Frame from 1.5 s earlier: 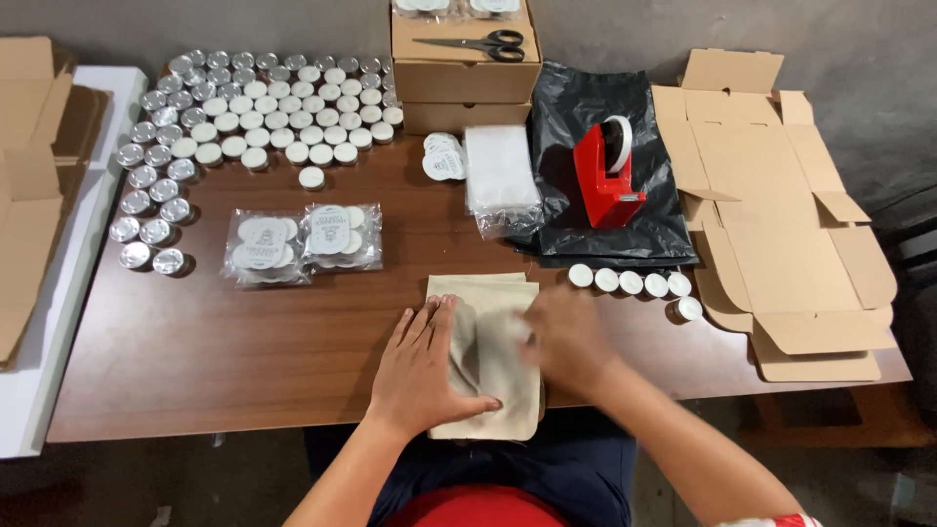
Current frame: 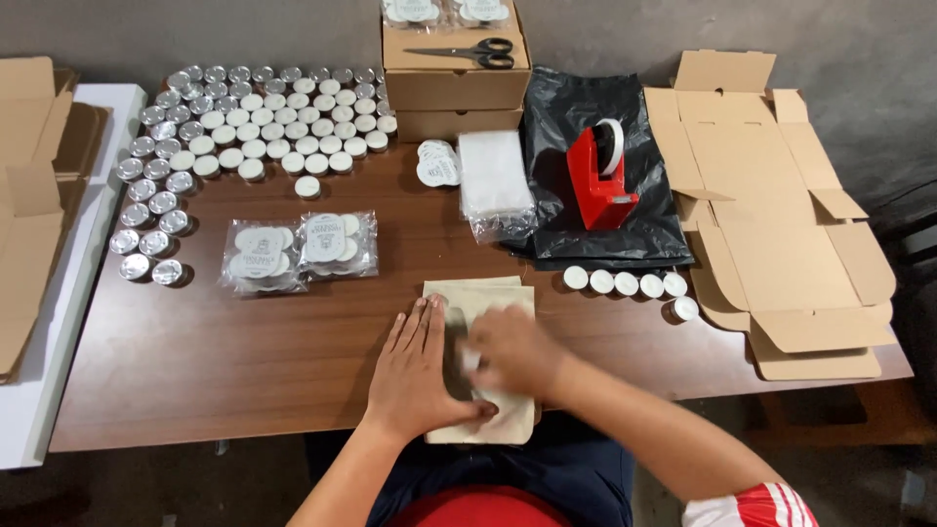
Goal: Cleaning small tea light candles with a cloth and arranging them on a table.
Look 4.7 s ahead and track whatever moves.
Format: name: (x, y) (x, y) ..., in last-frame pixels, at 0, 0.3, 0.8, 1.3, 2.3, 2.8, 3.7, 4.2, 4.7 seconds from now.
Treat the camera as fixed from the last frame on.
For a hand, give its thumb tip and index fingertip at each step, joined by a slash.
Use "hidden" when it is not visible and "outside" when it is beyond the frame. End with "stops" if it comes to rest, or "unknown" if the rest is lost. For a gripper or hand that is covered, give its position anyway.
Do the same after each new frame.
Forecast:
tea light candle in metal cup: (471, 359) (467, 373) (461, 342) (438, 341) (429, 357) (469, 298) (506, 298) (528, 322) (516, 321)
left hand: (496, 416)/(437, 301) (495, 409)/(437, 303) (473, 437)/(455, 406) (461, 443)/(449, 414) (450, 435)/(448, 412) stops
right hand: (466, 370)/(473, 353) (457, 384)/(457, 364) (461, 353)/(451, 330) (434, 355)/(430, 334) (423, 376)/(412, 350) (461, 311)/(460, 286) (504, 303)/(495, 287) (542, 307)/(511, 313) (533, 313)/(504, 306)

